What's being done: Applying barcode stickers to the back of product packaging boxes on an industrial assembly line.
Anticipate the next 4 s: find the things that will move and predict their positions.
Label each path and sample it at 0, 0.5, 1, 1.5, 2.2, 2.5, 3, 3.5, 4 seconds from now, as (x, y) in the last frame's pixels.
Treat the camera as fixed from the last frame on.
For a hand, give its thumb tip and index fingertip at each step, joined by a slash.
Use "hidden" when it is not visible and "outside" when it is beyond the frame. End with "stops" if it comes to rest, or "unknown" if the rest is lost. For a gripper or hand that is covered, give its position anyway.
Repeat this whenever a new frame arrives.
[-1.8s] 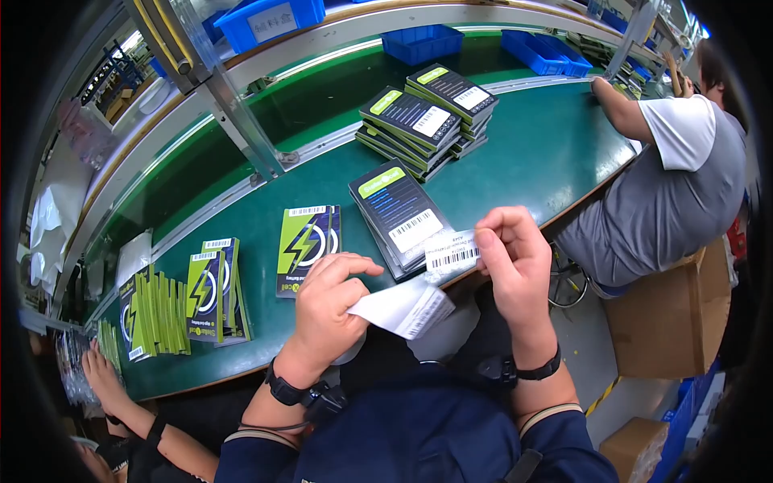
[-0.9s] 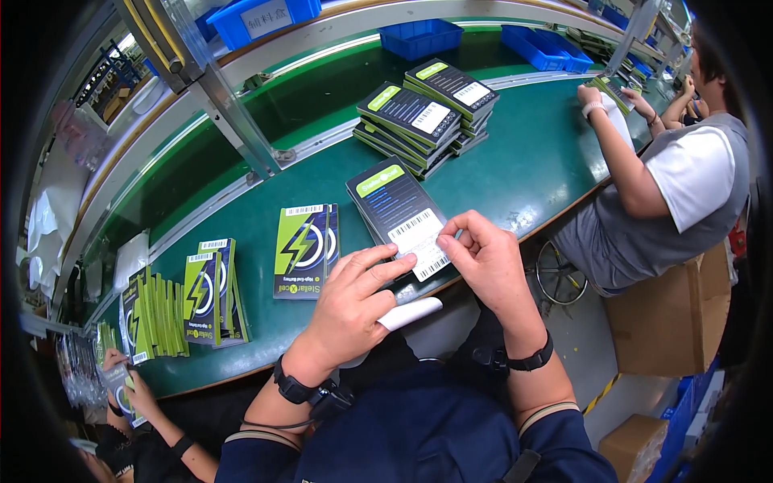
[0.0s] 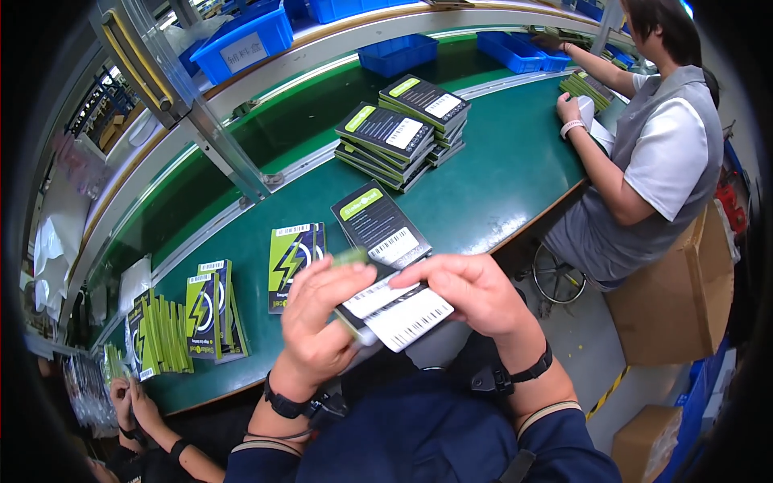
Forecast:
white barcode label backing strip: (366, 351) (401, 373) (374, 352) (326, 294) (377, 333) (381, 345) (394, 355) (401, 336) (402, 326)
green and black battery box: (377, 293) (396, 324) (361, 293) (300, 279) stops
white barcode sticker: (411, 320) (400, 306) (360, 272) (298, 240) stops
white barcode sticker: hidden hidden hidden hidden hidden (372, 343) (396, 351) (426, 276) (411, 269)
left hand: (379, 321)/(376, 308) (399, 355)/(400, 341) (347, 315)/(349, 308) (298, 264)/(293, 262) (379, 319)/(369, 309) (386, 327)/(369, 321) (387, 342)/(371, 347) (392, 334)/(383, 332) (398, 323)/(379, 322)
right hand: (428, 286)/(399, 274) (398, 321)/(375, 286) (424, 314)/(434, 314) (427, 297)/(429, 296) (386, 318)/(376, 294) (385, 330)/(378, 308) (416, 335)/(415, 326) (440, 255)/(437, 248) (425, 250)/(423, 244)

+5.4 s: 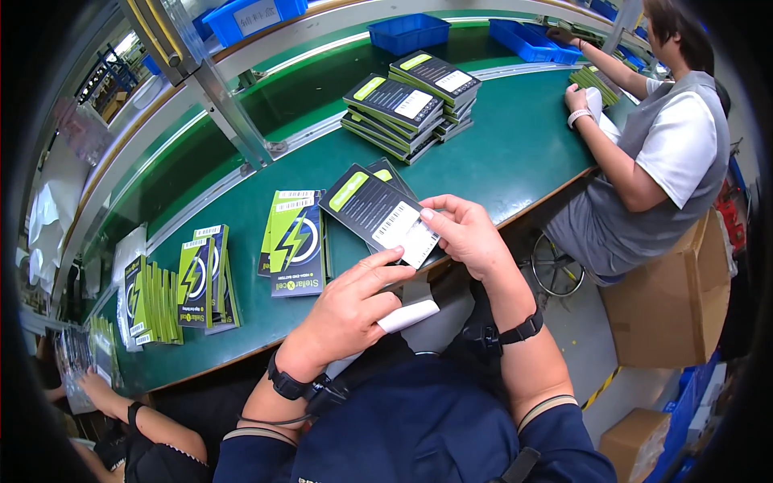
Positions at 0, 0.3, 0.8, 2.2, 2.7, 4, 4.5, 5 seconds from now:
white barcode label backing strip: (407, 316) (407, 317) (418, 333) (398, 366) (317, 288) (384, 301) (391, 317) (418, 337)
green and black battery box: (377, 214) (387, 210) (422, 219) (408, 305) (283, 228) (280, 233) stops
white barcode sticker: (418, 245) (421, 242) (459, 261) (415, 281) (276, 211) (279, 192) stops
white barcode sticker: hidden hidden hidden hidden hidden hidden (382, 307) (414, 320)
left hand: (401, 314)/(389, 309) (397, 315)/(392, 309) (411, 325)/(408, 321) (397, 346)/(396, 333) (280, 250)/(282, 252) (380, 293)/(378, 283) (372, 299)/(373, 287) (405, 326)/(405, 318)
right hand: (423, 210)/(419, 209) (426, 219)/(430, 235) (471, 226)/(462, 247) (418, 335)/(405, 313) (470, 250)/(455, 263) (394, 306)/(384, 246) (399, 305)/(388, 274) (412, 296)/(408, 290)

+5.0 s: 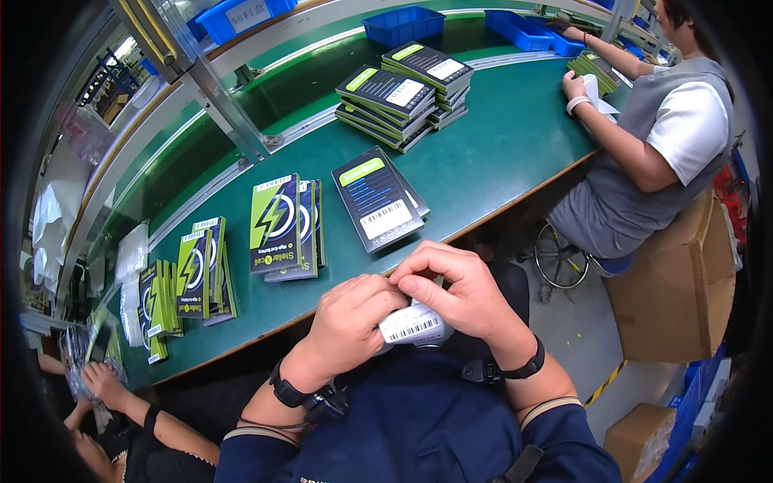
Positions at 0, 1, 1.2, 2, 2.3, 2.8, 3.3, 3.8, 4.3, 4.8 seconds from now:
white barcode label backing strip: (412, 325) (404, 303) (405, 289) (398, 279) (398, 276) (402, 276) stops
white barcode sticker: (407, 307) (438, 239) (442, 236) (417, 222) (418, 220) (419, 221) (418, 223) (417, 223) (420, 218) (419, 216)
left hand: (399, 314)/(399, 305) (388, 289)/(376, 287) (394, 289)/(384, 285) (398, 276)/(384, 271) (398, 274)/(385, 269) (400, 271)/(388, 268) stops
right hand: (404, 282)/(400, 276) (452, 226)/(454, 222) (458, 209)/(457, 208) (426, 203)/(427, 200) (427, 197)/(425, 198) (428, 200)/(428, 195) (423, 202)/(424, 198) (424, 204)/(425, 195) (422, 202)/(425, 181) (429, 188)/(435, 175)

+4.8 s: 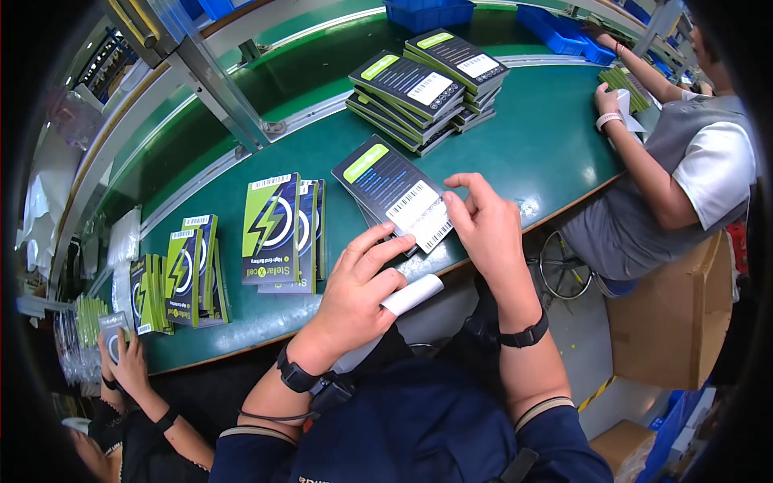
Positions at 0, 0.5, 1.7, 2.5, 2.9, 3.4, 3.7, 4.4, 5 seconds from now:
white barcode label backing strip: (412, 295) (411, 295) (410, 314) (406, 365) (393, 376) (304, 303) (314, 259) (382, 315) (389, 318)
green and black battery box: (391, 187) (391, 187) (383, 224) (420, 301) (406, 313) (289, 224) (286, 201) (344, 234) (344, 234)
white barcode sticker: (431, 228) (430, 232) (429, 254) (439, 266) (409, 268) (282, 178) (283, 178) (330, 199) (330, 199)
left hand: (408, 291)/(395, 290) (409, 290)/(396, 290) (404, 310)/(397, 308) (418, 348)/(420, 334) (401, 359)/(404, 347) (294, 261)/(288, 258) (278, 220)/(268, 221) (376, 297)/(371, 286) (385, 303)/(362, 306)
right hand: (445, 198)/(453, 184) (444, 199)/(451, 199) (422, 213)/(425, 229) (441, 296)/(423, 250) (416, 314)/(389, 276) (438, 274)/(433, 283) (436, 265)/(433, 270) (394, 297)/(387, 276) (405, 294)/(397, 276)

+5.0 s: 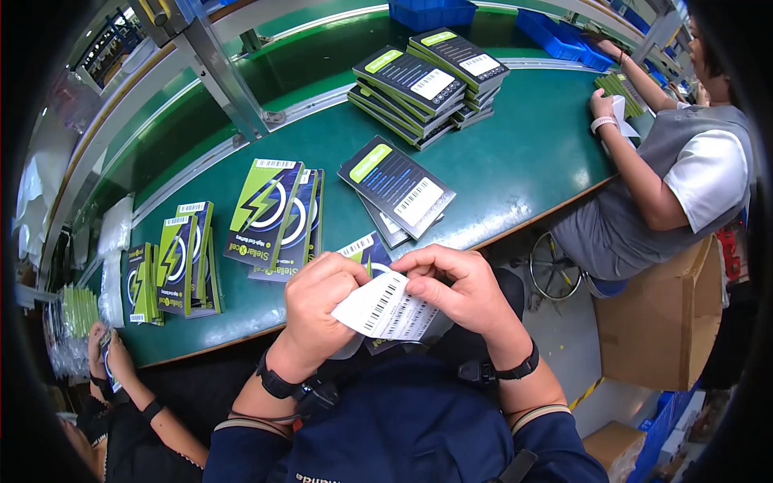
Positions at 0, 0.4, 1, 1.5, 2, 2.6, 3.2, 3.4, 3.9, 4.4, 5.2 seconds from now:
white barcode label backing strip: (386, 309) (400, 298) (402, 276) (414, 339) (386, 347) (341, 360) (318, 354) (326, 365) (346, 332) (370, 317) (391, 270)
green and black battery box: (373, 272) (373, 272) (389, 315) (336, 296) (310, 217) (268, 212) (217, 226) (204, 234) stops
stack of green and black battery boxes: (294, 229) (294, 229) (294, 229) (294, 229) (294, 229) (298, 224) (246, 232) (232, 232) stops
white barcode sticker: (355, 246) (342, 252) (322, 262) (305, 270) (283, 164) (262, 164) (198, 191) stops
white barcode sticker: hidden hidden hidden hidden hidden hidden hidden hidden hidden (368, 317) (391, 267)
left hand: (383, 293)/(360, 296) (380, 273)/(361, 274) (383, 271)/(367, 274) (401, 346)/(401, 337) (333, 364)/(324, 355) (305, 363)/(294, 357) (281, 346)/(269, 328) (282, 348)/(271, 332) (297, 324)/(290, 314) (372, 300)/(370, 279) (407, 263)/(402, 228)
right hand: (404, 285)/(396, 267) (413, 278)/(407, 259) (410, 331)/(403, 289) (385, 312)/(374, 266) (352, 239)/(358, 185) (298, 208)/(321, 157) (230, 217)/(241, 174) (252, 269)/(246, 215) (369, 435)/(330, 414) (392, 302)/(386, 271) (402, 259)/(405, 240)

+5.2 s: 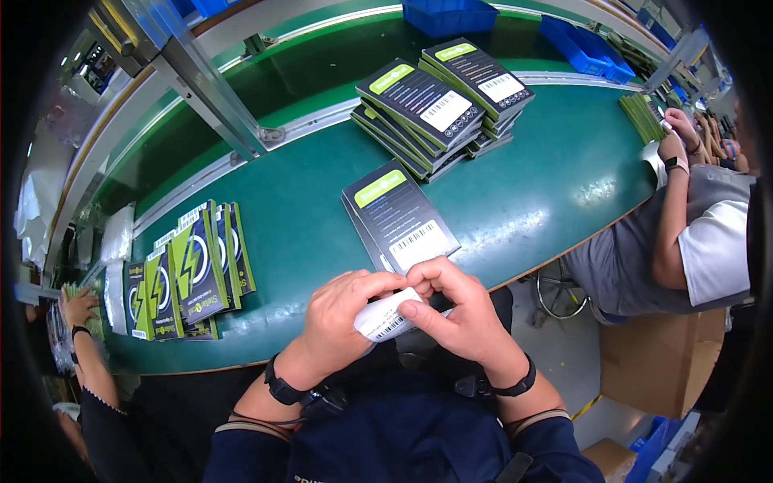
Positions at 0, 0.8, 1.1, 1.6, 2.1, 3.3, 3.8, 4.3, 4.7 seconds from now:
white barcode label backing strip: (388, 316) (411, 327) (410, 330) (410, 326) stops
white barcode sticker: (388, 314) (447, 286) (446, 272) (441, 271) stops
left hand: (405, 307)/(401, 277) (410, 322)/(411, 316) (412, 326)/(412, 319) (411, 321)/(411, 309) stops
right hand: (399, 306)/(405, 286) (468, 258)/(473, 254) (466, 248)/(471, 245) (459, 247)/(463, 245) (457, 249)/(465, 246) (456, 252)/(461, 248) stops

